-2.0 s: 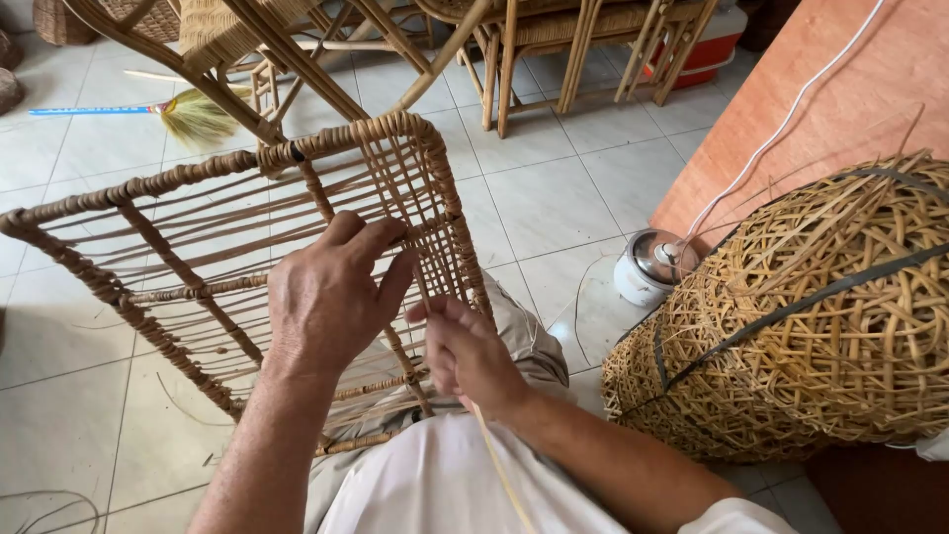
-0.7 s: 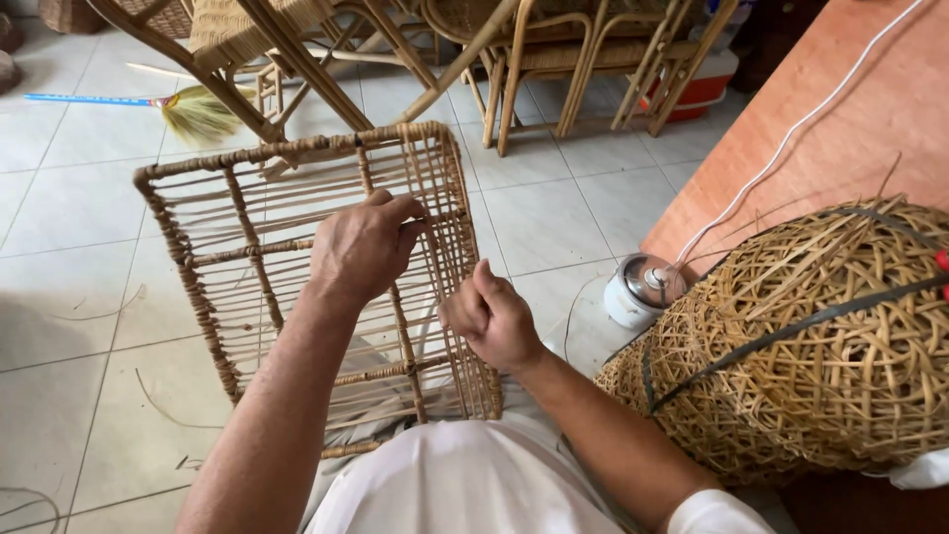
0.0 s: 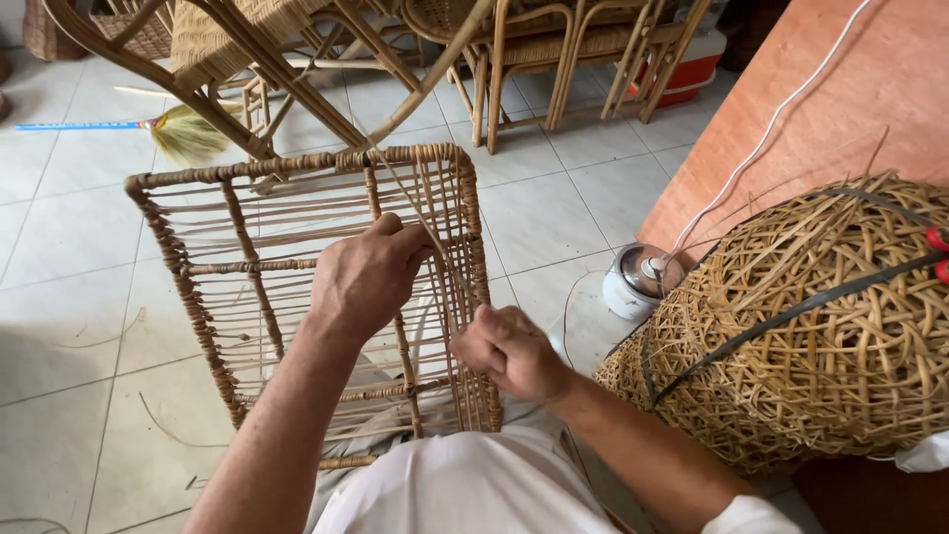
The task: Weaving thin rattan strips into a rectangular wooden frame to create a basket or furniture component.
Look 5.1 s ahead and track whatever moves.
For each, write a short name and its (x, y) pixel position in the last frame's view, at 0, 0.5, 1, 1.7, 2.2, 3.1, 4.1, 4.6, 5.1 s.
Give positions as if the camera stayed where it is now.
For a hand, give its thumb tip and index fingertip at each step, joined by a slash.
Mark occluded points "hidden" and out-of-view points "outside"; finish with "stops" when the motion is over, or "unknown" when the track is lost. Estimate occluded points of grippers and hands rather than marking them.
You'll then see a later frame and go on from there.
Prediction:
rectangular woven rattan frame: (326, 304) (323, 302) (323, 296) (318, 307) (321, 297) (296, 323) (292, 334) (322, 320) (310, 324)
long thin rattan strip: (430, 233) (374, 47) (381, 96) (413, 98) (371, 99) (360, 46) (389, 83) (393, 106) (397, 96)
left hand: (424, 248)/(421, 251) (437, 246)/(412, 263) (432, 250)/(412, 258) (432, 254)/(417, 265) (406, 195)/(397, 217) (370, 113)/(355, 134) (397, 160)/(376, 176) (391, 151)/(378, 165) (399, 160)/(389, 172)
right hand: (490, 310)/(500, 370) (383, 92)/(373, 186) (405, 171)/(394, 147) (413, 162)/(411, 155) (416, 131)/(413, 153) (413, 136)/(400, 162) (401, 198)/(435, 194) (429, 166)/(437, 180) (414, 197)/(436, 189)

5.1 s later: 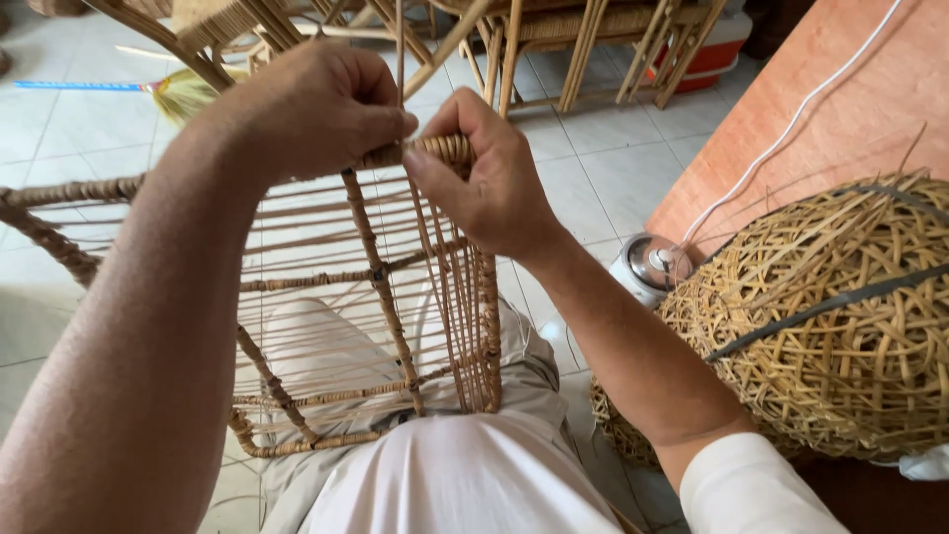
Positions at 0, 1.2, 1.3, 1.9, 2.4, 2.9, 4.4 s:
rectangular woven rattan frame: (304, 294) (279, 330) (284, 325) (290, 324) (295, 319) (278, 318) (283, 400)
long thin rattan strip: (400, 59) (369, 60) (352, 39) outside (435, 92) (417, 8) (515, 491)
left hand: (401, 129)/(389, 141) (379, 154)/(400, 123) (378, 127)/(391, 121) (369, 122)/(378, 94) (400, 162)/(417, 147) (417, 170)/(406, 187) (461, 423)/(468, 397)
right hand: (414, 166)/(438, 158) (413, 229)/(423, 182) (416, 225)/(429, 179) (415, 220)/(432, 182) (419, 217)/(439, 195) (431, 226)/(446, 151) (445, 266)/(440, 255)

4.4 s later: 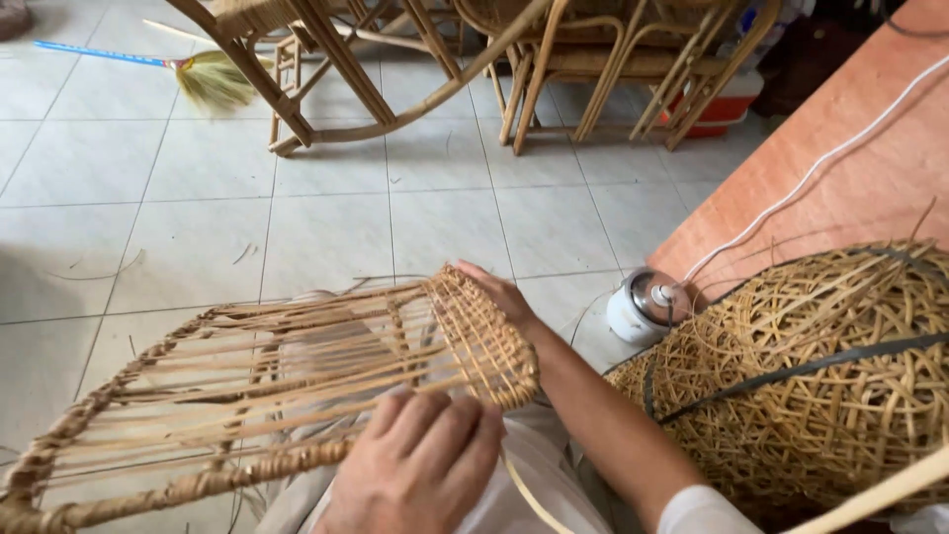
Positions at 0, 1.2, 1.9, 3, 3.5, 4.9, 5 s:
rectangular woven rattan frame: (297, 389) (344, 354) (342, 339) (347, 349) (341, 355) (367, 370) (367, 366)
long thin rattan strip: (534, 501) (287, 277) (298, 278) (264, 437) (313, 269) (348, 224) (347, 232)
left hand: (484, 430)/(494, 405) (462, 403)/(464, 403) (449, 372)/(451, 368) (450, 416)/(451, 405) (443, 349)/(445, 356) (292, 153)/(285, 147) (253, 123)/(234, 108)
right hand: (462, 275)/(455, 263) (501, 354)/(469, 344) (492, 410)/(470, 361) (486, 395)/(461, 368) (481, 391)/(477, 364) (493, 383)/(492, 347) (494, 387)/(491, 350)

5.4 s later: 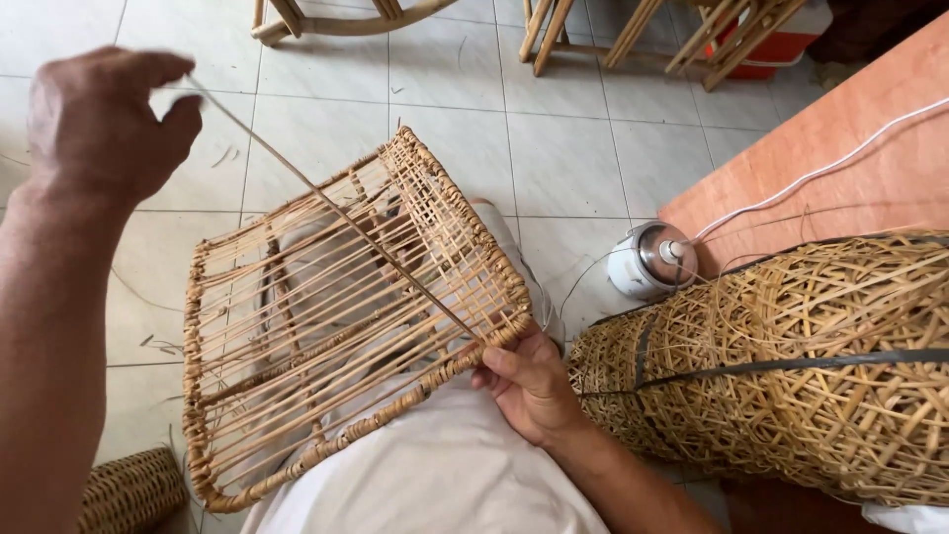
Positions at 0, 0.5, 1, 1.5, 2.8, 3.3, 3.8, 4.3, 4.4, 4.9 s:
rectangular woven rattan frame: (344, 314) (327, 294) (324, 306) (321, 310) (310, 311) (312, 312) (318, 312) (317, 309) (316, 309) (307, 314)
long thin rattan strip: (329, 203) (329, 214) (370, 239) (359, 230) (428, 458) (417, 471) (488, 488) (428, 435) (421, 412) (448, 368)
left hand: (184, 94)/(182, 59) (445, 356)/(469, 324) (466, 371)/(474, 357) (308, 171)/(302, 192) (409, 339)/(420, 330) (408, 357)/(403, 346) (425, 462)/(432, 442) (424, 353)/(419, 351) (421, 342)/(410, 342) (424, 380)/(385, 339)
right hand: (491, 361)/(485, 326) (485, 361)/(478, 322) (503, 341)/(494, 349) (487, 357)/(466, 354) (473, 349)/(470, 360) (479, 361)/(463, 363) (483, 364)/(461, 358) (481, 345)/(472, 341) (481, 341)/(469, 341) (481, 348)/(452, 336)

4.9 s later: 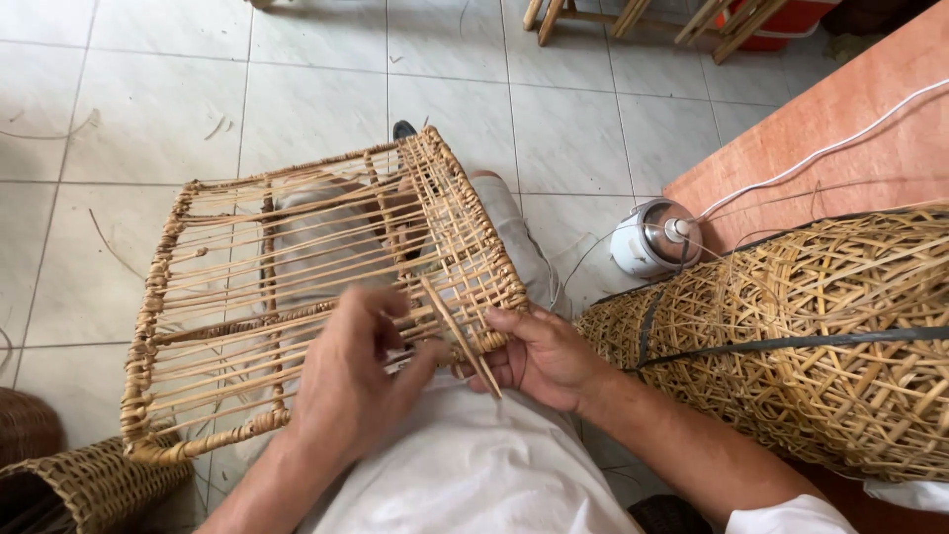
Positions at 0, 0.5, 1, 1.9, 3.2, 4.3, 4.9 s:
long thin rattan strip: (460, 338) (480, 373) (443, 288) (471, 439) (447, 467) (452, 375) (220, 319)
left hand: (436, 350)/(397, 308) (445, 398)/(456, 365) (429, 402)/(452, 360) (463, 435)/(483, 418) (414, 392)/(454, 338) (448, 409)/(452, 398) (427, 419)/(435, 407)
right hand: (493, 320)/(463, 310) (489, 318)/(455, 317) (483, 320)/(447, 311) (481, 309)/(455, 326) (484, 322)/(447, 315) (481, 324)/(444, 316) (473, 366)/(493, 285)

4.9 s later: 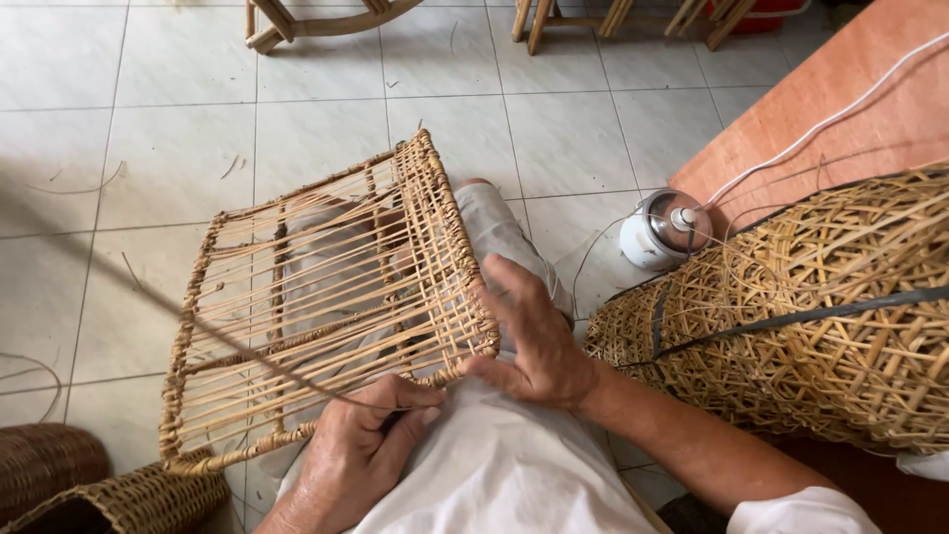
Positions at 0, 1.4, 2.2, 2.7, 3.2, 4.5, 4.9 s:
rectangular woven rattan frame: (326, 297) (289, 297) (280, 279) (282, 280) (288, 276) (293, 283) (298, 287)
long thin rattan strip: (222, 341) (178, 435) (353, 431) (226, 386) (357, 434) (470, 150) (432, 151)
left hand: (428, 422)/(435, 410) (399, 416)/(407, 406) (418, 417)/(425, 405) (417, 410)/(424, 405) (417, 404)/(425, 391) (444, 325)/(435, 321) (444, 332)/(434, 328)
right hand: (466, 367)/(476, 286) (464, 338)/(434, 355) (474, 347)/(441, 339) (475, 347)/(447, 337) (474, 359)/(460, 344) (462, 353)/(449, 356) (458, 362)/(434, 373)

